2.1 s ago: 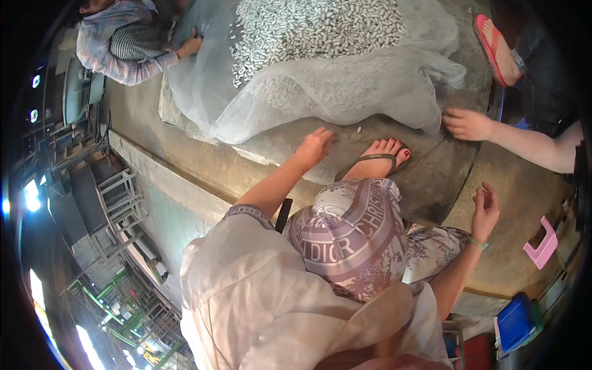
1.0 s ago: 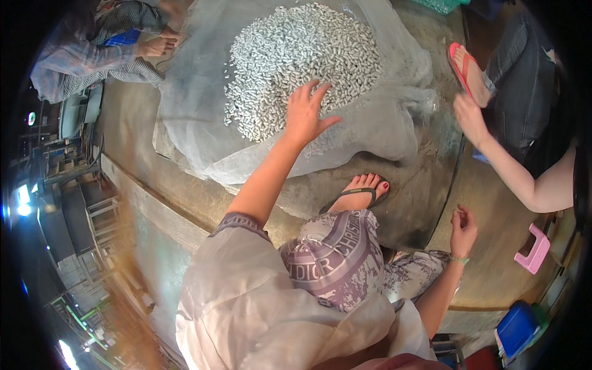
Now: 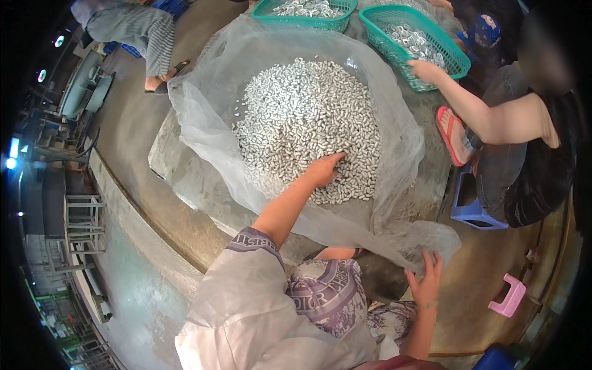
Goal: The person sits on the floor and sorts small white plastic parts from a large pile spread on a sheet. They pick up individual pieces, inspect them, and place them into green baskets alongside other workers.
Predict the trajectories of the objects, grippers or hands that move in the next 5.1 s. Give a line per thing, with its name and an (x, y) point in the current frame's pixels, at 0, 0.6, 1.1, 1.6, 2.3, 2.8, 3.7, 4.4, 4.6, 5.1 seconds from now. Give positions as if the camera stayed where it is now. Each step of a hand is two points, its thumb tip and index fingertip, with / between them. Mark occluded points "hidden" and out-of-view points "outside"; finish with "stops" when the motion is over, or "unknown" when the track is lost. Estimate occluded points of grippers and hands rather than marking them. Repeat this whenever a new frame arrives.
white mesh net sheet: (301, 143) (319, 145) (340, 136) stops
blue plastic stool: hidden hidden (308, 293) (265, 290) (525, 212) (492, 186) (512, 214) (512, 291) (511, 281) (511, 281)
blue plastic stool: (475, 202) (475, 202) (475, 202) (475, 202) (475, 202) (493, 198) (504, 196) (506, 284) (505, 276) (505, 276)
left hand: (336, 172)/(342, 158) (378, 193)/(375, 187) (301, 302)/(307, 288) (269, 328)/(269, 311) (527, 194)/(508, 157) (491, 160)/(482, 160) (512, 211)/(502, 197) (510, 276)/(505, 273) (501, 228)/(495, 226) (484, 191)/(474, 194)
right hand: (407, 272)/(424, 253) (414, 273)/(425, 267) (381, 315)/(388, 310) (372, 335)/(375, 331) outside (454, 366)/(448, 368) (478, 359)/(475, 361) (507, 344)/(507, 345) (513, 327)/(512, 328) (541, 269)/(540, 270)

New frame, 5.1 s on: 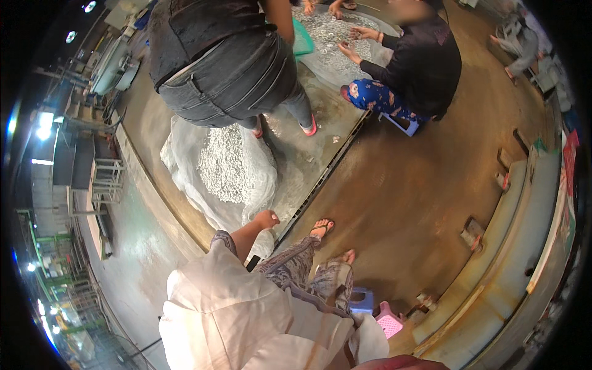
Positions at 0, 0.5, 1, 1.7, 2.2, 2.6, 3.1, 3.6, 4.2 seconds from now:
left hand: (279, 223)/(276, 222) (304, 213)/(301, 217) (316, 156)/(315, 162) (395, 124)/(391, 125) (469, 92)/(464, 93) (466, 61)/(463, 62) (467, 27)/(466, 30) (453, 16)/(451, 17) outside
right hand: (376, 313)/(379, 313) (416, 272)/(419, 272) (424, 245)/(429, 244) (472, 233)/(472, 235) (506, 137)/(505, 139) (500, 78)/(500, 81) (460, 28)/(461, 31) (446, 7)/(447, 9) outside

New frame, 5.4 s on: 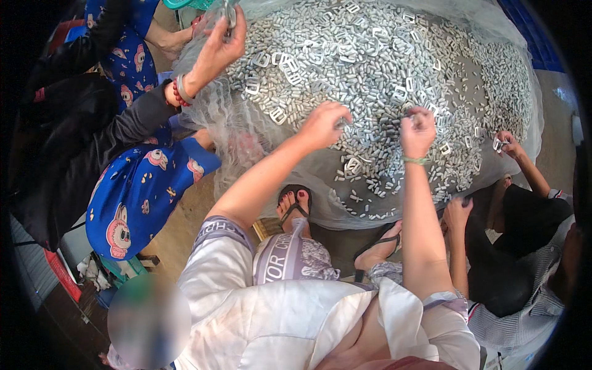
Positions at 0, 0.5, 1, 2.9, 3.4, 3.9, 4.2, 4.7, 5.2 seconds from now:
handful of silver buckles: (340, 122) hidden hidden (290, 115) (293, 131) (296, 136) (306, 147) (307, 152) (327, 111)
handful of silver buckles: (413, 117) hidden hidden (371, 125) (360, 103) (328, 150) (363, 146) (356, 132) (345, 119)
left hand: (339, 125)/(350, 112) (354, 114)/(362, 82) (410, 109)/(417, 64) (307, 124)/(300, 116) (302, 141)/(299, 128) (302, 144)/(300, 137) (306, 154)/(308, 139) (300, 158)/(308, 151) (323, 105)/(329, 95)
right hand: (403, 119)/(410, 125) (382, 115)/(374, 89) (460, 97)/(465, 80) (367, 106)/(361, 109) (352, 111)/(354, 107) (327, 160)/(327, 152) (350, 153)/(354, 143) (357, 140)/(354, 124) (344, 113)/(342, 91)

